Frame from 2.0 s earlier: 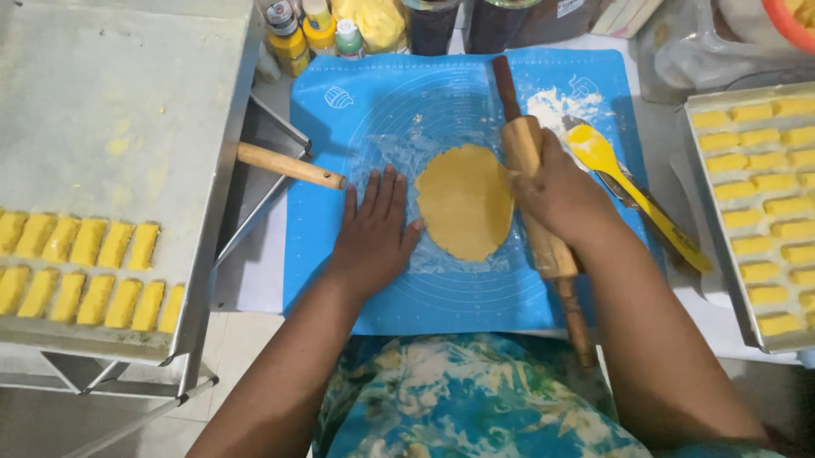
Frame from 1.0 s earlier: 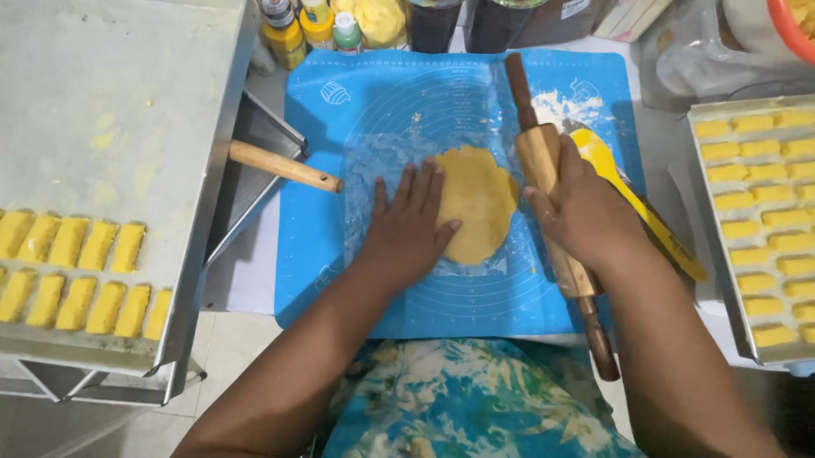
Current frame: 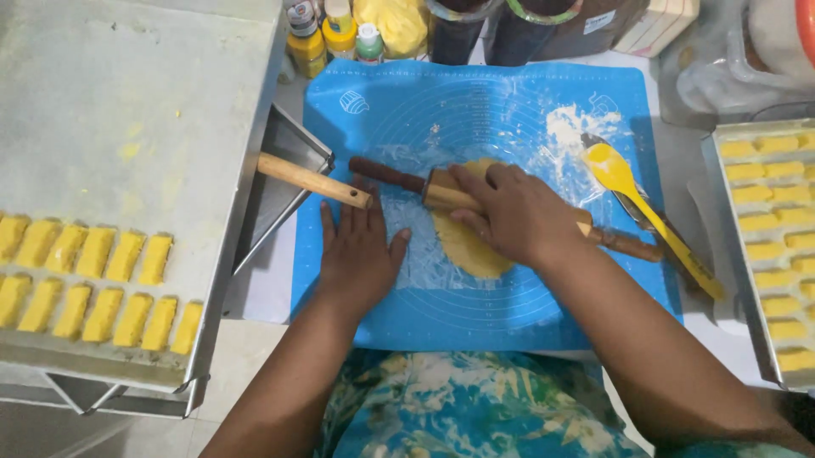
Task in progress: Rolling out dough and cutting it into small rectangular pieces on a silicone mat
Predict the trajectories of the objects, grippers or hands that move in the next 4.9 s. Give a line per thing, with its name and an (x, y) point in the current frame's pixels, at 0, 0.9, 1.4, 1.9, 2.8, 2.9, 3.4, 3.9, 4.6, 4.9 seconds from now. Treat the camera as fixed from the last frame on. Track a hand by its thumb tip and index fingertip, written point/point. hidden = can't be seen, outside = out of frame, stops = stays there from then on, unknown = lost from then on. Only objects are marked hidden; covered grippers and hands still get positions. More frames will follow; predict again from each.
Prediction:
wooden rolling pin: (506, 210) (505, 188) (499, 184) (494, 227) (512, 180) (507, 172) (501, 230) (493, 231) (485, 235) (512, 183)
left hand: (409, 226)/(374, 193) (398, 230)/(368, 190) (399, 233)/(368, 192) (389, 234)/(367, 192) (375, 234)/(354, 191) (373, 233)/(353, 192) (353, 230)/(324, 200) stops
right hand: (456, 209)/(455, 166) (456, 189)/(452, 148) (448, 186)/(444, 142) (449, 238)/(436, 188) (463, 176)/(458, 135) (459, 171)/(453, 130) (455, 242)/(443, 190) (445, 242)/(433, 194) (435, 232)/(432, 188) (463, 170)/(474, 129)

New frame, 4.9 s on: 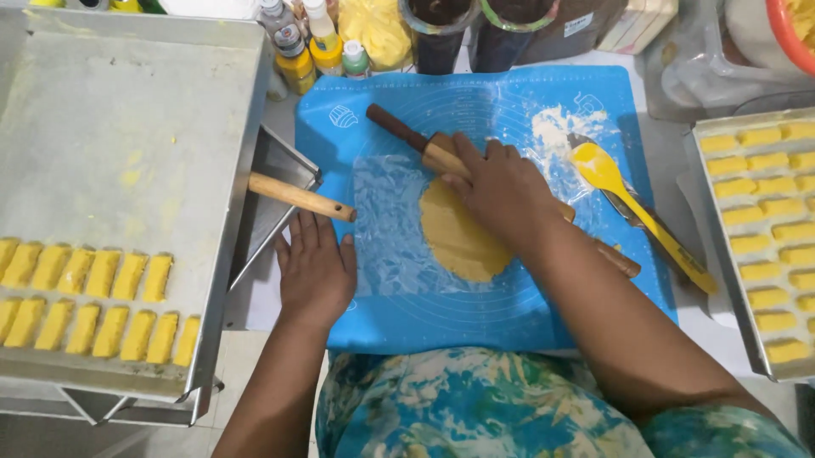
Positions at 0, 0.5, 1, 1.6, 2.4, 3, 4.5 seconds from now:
wooden rolling pin: (498, 187) (504, 201) (487, 235) (487, 239) (509, 207) (602, 228) (644, 246)
clear plastic sheet: (430, 226) (430, 226) (430, 226) (430, 226) (430, 226) (437, 224) (598, 188)
left hand: (347, 237)/(320, 210) (347, 238)/(320, 210) (347, 235)/(321, 211) (348, 238)/(322, 212) (347, 238)/(321, 214) (363, 219)/(355, 209) (606, 75)/(570, 99)
right hand: (449, 176)/(458, 136) (454, 189)/(465, 150) (439, 235)/(437, 190) (440, 239)/(436, 191) (472, 180)/(485, 145) (575, 212)/(612, 162) (620, 238)/(672, 177)

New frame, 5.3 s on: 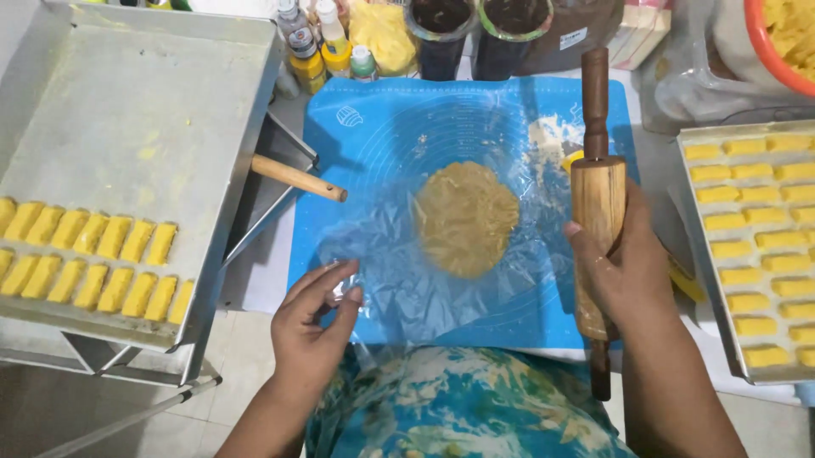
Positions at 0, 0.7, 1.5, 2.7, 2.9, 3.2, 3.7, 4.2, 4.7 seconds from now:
wooden rolling pin: (599, 244) (562, 246) (571, 255) (502, 188) (465, 144) (428, 131) (423, 111) stops
clear plastic sheet: (433, 261) (389, 247) (418, 224) (385, 137) (376, 134) (382, 130) stops
left hand: (356, 293)/(352, 268) (315, 298)/(280, 247) (375, 247)/(365, 217) (362, 175)/(330, 164) (360, 165)/(340, 161) (363, 155)/(325, 146) (358, 168)/(310, 135) (458, 217)/(462, 182) (523, 239)/(515, 192)
right hand: (574, 225)/(616, 180) (534, 228)/(568, 179) (534, 233)/(571, 181) (463, 188)/(463, 126) (430, 155)/(413, 103) (410, 148)/(377, 106) (460, 103)/(439, 76) (561, 253)/(548, 219) (568, 245)/(570, 200)

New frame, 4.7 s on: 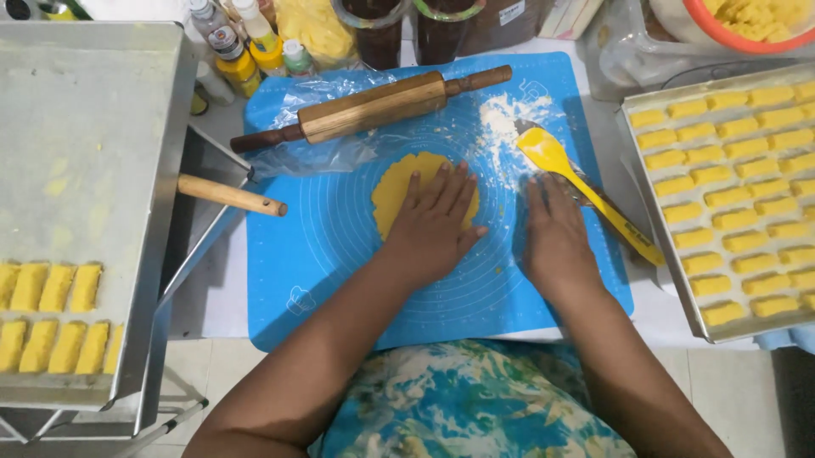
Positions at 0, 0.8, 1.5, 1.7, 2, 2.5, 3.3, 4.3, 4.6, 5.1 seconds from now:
clear plastic sheet: (334, 131) (334, 131) (334, 131) (334, 131) (334, 131) (334, 131) (319, 108) (302, 121) stops
yellow silicone spatula: (581, 188) (535, 180) (497, 133) stops
metal palette knife with wooden handle: (583, 195) (583, 195) (580, 190) (583, 193) (570, 201) (578, 199) (496, 148) (469, 163) stops
left hand: (487, 228)/(473, 179) (387, 177)/(395, 149) (393, 233)/(366, 185) (398, 233)/(367, 184) (409, 235)/(365, 183) (377, 193)/(365, 159) (332, 144)/(335, 114) (336, 148)/(338, 129) (376, 165)/(373, 157) (384, 173)/(383, 167)
right hand: (533, 228)/(530, 182) (565, 230)/(552, 194) (583, 221)/(592, 179) (589, 222)/(599, 174) (575, 213)/(585, 179) (576, 216)/(586, 193) (506, 160)/(498, 152) (473, 166)/(467, 167) stops

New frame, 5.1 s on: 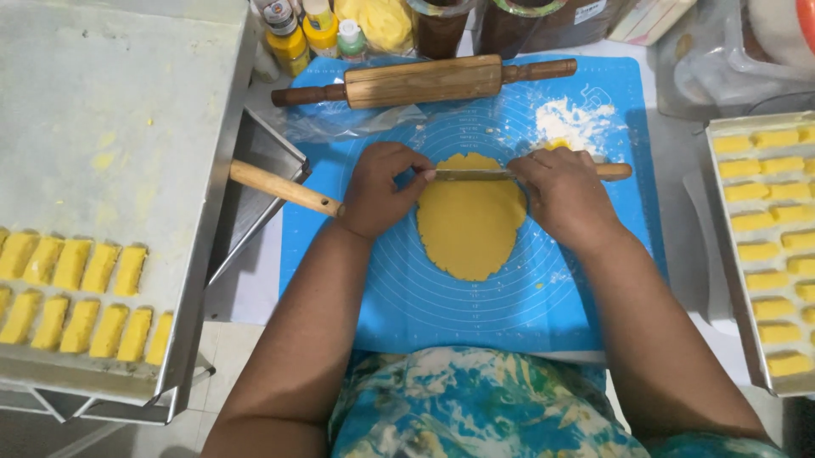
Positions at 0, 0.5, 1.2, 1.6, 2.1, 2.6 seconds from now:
metal palette knife with wooden handle: (522, 174) (520, 176) (521, 172) (534, 157) (536, 146) (543, 139)
left hand: (433, 174)/(433, 169) (433, 173)/(430, 172) (414, 150)/(418, 137) (402, 141)/(413, 133) (395, 147)/(406, 129) (392, 144)/(400, 122)
right hand: (526, 179)/(514, 178) (524, 177)/(510, 180) (536, 175)/(516, 176) (547, 162)/(536, 166) (536, 143)/(530, 141) (547, 137)/(529, 123)

